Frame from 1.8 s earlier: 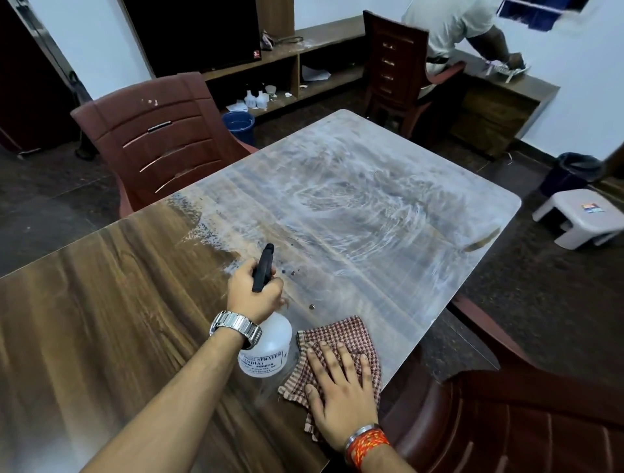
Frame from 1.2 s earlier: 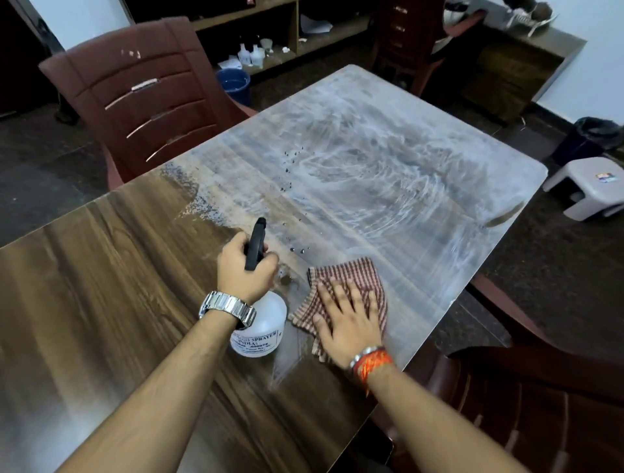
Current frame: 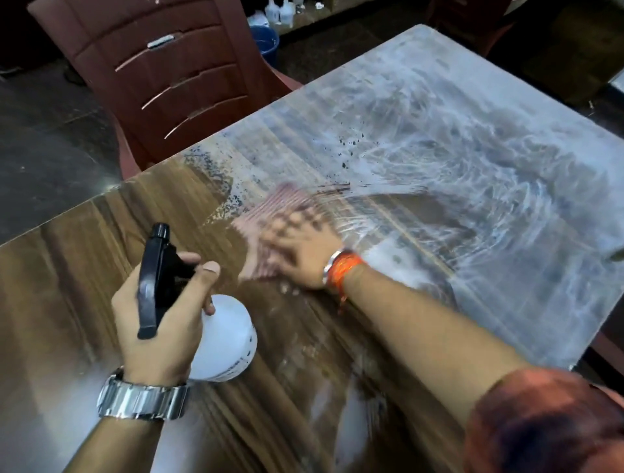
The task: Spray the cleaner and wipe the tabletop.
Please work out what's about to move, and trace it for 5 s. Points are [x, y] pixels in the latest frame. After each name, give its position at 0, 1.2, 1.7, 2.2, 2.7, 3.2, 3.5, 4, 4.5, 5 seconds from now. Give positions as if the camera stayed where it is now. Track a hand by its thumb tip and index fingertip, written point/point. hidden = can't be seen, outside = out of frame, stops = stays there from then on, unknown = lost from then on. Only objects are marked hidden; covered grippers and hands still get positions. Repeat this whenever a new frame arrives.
white spray bottle with black trigger: [205, 322] outside outside outside outside outside outside outside outside outside
red checkered cloth: [278, 226] [466, 420] [612, 388] outside outside outside outside [611, 127] [574, 110] [580, 106]
left hand: [209, 262]/[201, 261] outside outside outside outside outside outside outside outside outside
right hand: [273, 258]/[263, 230] outside/[445, 429] outside/[615, 353] outside outside outside outside [616, 94]/[590, 106] [577, 78]/[547, 93] [573, 80]/[559, 98]

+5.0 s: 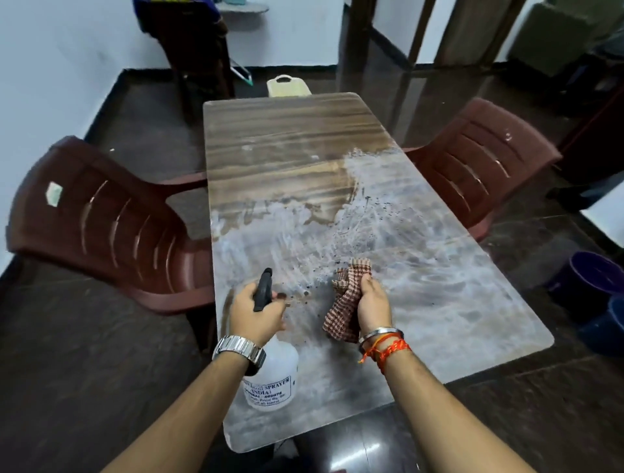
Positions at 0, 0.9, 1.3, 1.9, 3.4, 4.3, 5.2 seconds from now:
white spray bottle with black trigger: [270, 359] [257, 325] [256, 295] [278, 306] outside outside outside
red checkered cloth: [347, 300] [255, 286] [281, 200] [334, 215] [321, 378] [307, 384] [291, 387]
left hand: [279, 303]/[274, 301] [254, 279]/[247, 284] [251, 260]/[240, 262] [277, 267]/[266, 268] [258, 405]/[242, 413] [220, 397]/[200, 407] [236, 391]/[221, 399]
right hand: [364, 273]/[355, 269] [249, 330]/[232, 304] [274, 208]/[275, 193] [320, 225]/[321, 210] [304, 407]/[302, 367] [339, 336]/[296, 355] [263, 417]/[264, 377]

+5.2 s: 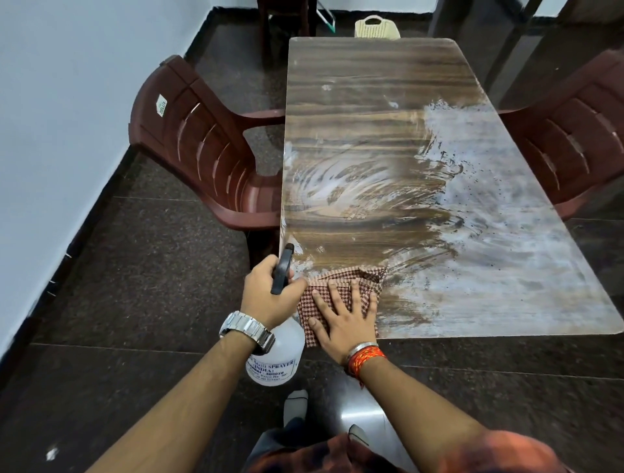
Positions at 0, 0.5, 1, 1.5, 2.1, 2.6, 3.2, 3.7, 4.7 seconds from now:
white spray bottle with black trigger: [277, 335] [276, 321] [256, 289] [274, 281] [275, 290] [325, 284] [415, 291] [465, 269] [506, 254]
red checkered cloth: [339, 300] [329, 293] [316, 222] [334, 302] [354, 267] [462, 298] [561, 293] [588, 299] [531, 242]
left hand: [299, 280]/[287, 282] [298, 272]/[293, 271] [277, 239]/[265, 241] [295, 234]/[285, 233] [297, 240]/[286, 239] [354, 238]/[343, 234] [432, 240]/[422, 240] [485, 224]/[478, 224] [502, 203]/[496, 205]
right hand: [312, 316]/[316, 288] [297, 329]/[297, 303] [294, 237]/[298, 218] [309, 323]/[310, 295] [321, 277]/[334, 253] [423, 291]/[437, 270] [516, 284]/[526, 265] [547, 299]/[552, 278] [573, 199]/[554, 207]

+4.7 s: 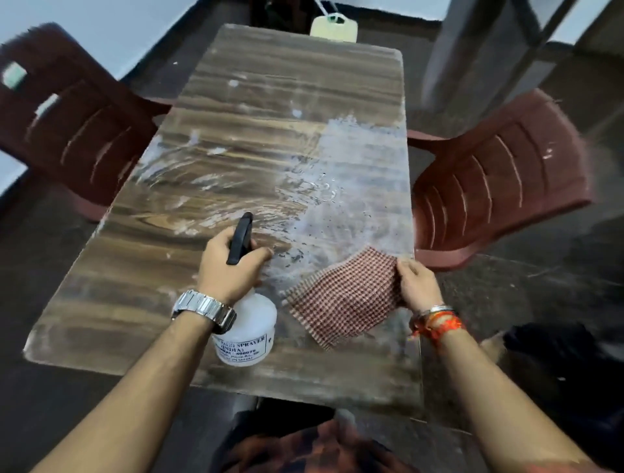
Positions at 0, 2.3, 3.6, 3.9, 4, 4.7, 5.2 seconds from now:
white spray bottle with black trigger: [245, 312] [371, 325] [343, 334] [334, 347] [339, 351] [414, 331] [420, 284]
red checkered cloth: [346, 295] [364, 316] [232, 238] [279, 284] [271, 226] [370, 222] [367, 269]
left hand: [267, 250]/[254, 251] [338, 269]/[334, 275] [298, 300]/[291, 313] [288, 307]/[280, 324] [293, 311]/[286, 324] [371, 289]/[365, 302] [384, 241]/[373, 255]
right hand: [396, 255]/[385, 259] [348, 340]/[319, 308] [227, 266]/[203, 251] [293, 304]/[263, 301] [267, 250]/[248, 234] [367, 241]/[345, 226] [378, 292]/[348, 287]

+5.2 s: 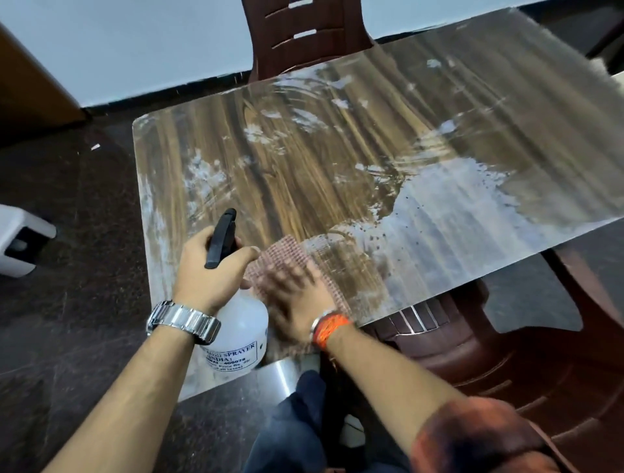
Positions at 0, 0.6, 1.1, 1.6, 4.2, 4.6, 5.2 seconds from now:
white spray bottle with black trigger: [234, 314] [310, 199] [360, 181] [390, 187] [138, 244] [114, 238] [76, 342]
red checkered cloth: [295, 288] [328, 284] [481, 159] [411, 255] [207, 201] [204, 143] [227, 344]
left hand: [257, 248]/[241, 249] [338, 163]/[325, 163] [381, 155]/[365, 155] [414, 162]/[398, 161] [171, 207]/[154, 213] [141, 203]/[127, 209] [136, 268]/[123, 266]
right hand: [272, 308]/[265, 278] [296, 294]/[291, 268] [455, 162]/[469, 146] [383, 272]/[378, 241] [190, 230]/[179, 224] [183, 162]/[177, 146] [201, 386]/[188, 374]

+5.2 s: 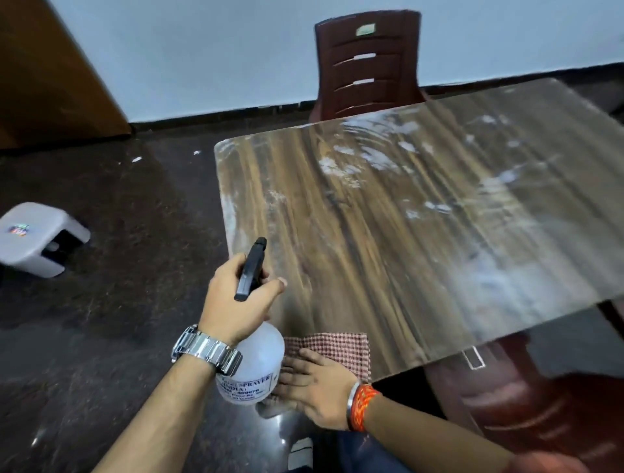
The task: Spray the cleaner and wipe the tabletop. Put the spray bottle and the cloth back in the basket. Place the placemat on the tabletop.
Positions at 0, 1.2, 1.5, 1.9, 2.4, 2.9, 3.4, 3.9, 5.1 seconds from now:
white spray bottle with black trigger: [251, 344] outside outside outside outside outside outside stops
red checkered cloth: [322, 363] outside outside outside outside outside outside stops
left hand: [284, 281]/[267, 278] outside outside outside outside outside outside outside outside
right hand: [294, 403]/[276, 389] outside outside outside outside outside outside outside/[615, 123] outside

